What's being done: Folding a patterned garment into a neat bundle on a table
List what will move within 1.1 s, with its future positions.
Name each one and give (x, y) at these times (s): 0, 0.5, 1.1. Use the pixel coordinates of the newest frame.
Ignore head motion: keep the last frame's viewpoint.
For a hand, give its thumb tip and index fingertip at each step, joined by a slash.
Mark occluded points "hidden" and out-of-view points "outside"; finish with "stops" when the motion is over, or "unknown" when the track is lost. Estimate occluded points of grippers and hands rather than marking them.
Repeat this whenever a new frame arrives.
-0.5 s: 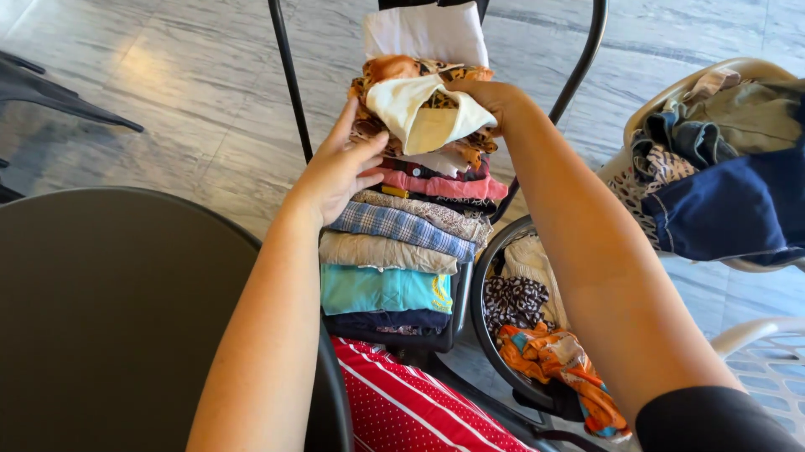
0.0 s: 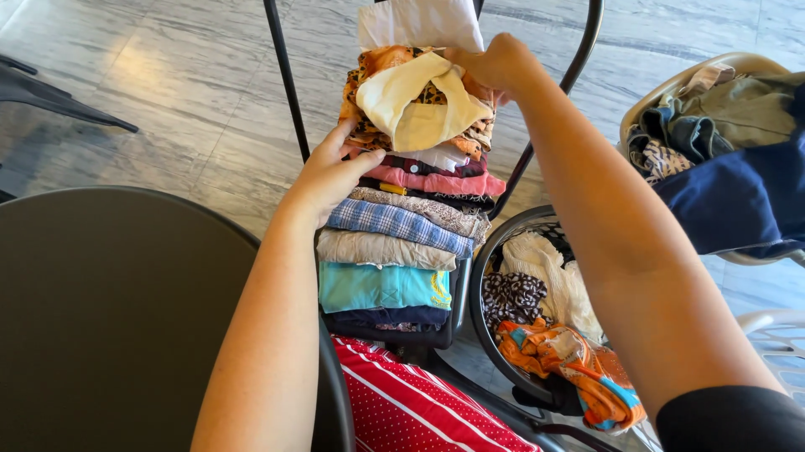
orange leopard-print garment with cream collar: (419, 104) (418, 113) (420, 120)
left hand: (382, 153)/(359, 115) (369, 164)/(357, 137) (371, 178)/(372, 157)
right hand: (443, 51)/(490, 69) (370, 111)/(373, 86) (380, 103)/(384, 72)

